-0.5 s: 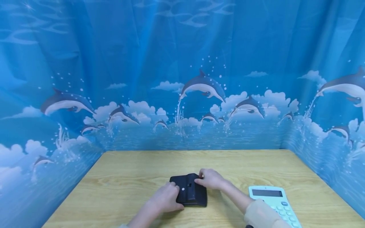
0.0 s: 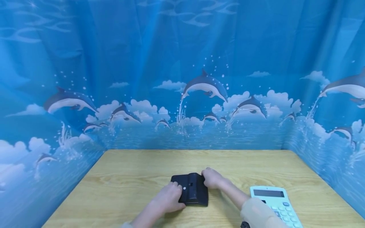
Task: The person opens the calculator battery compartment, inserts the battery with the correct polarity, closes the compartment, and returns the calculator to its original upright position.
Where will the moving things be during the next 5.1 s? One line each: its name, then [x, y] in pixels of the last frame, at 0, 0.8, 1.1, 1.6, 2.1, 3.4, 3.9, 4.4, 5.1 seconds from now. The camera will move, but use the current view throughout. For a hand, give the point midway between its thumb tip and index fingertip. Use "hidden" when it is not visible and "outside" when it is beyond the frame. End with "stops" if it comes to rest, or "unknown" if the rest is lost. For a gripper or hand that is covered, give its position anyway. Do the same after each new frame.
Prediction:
black calculator: [190, 189] [188, 189] [190, 184] [193, 175] [190, 171] [228, 156] [252, 161] [255, 167] [256, 169]
left hand: [181, 200] [176, 195] [179, 187] [179, 178] [177, 172] [216, 158] [238, 168] [244, 173] [249, 173]
right hand: [205, 180] [207, 187] [206, 186] [207, 180] [206, 173] [238, 156] [263, 163] [267, 168] [267, 171]

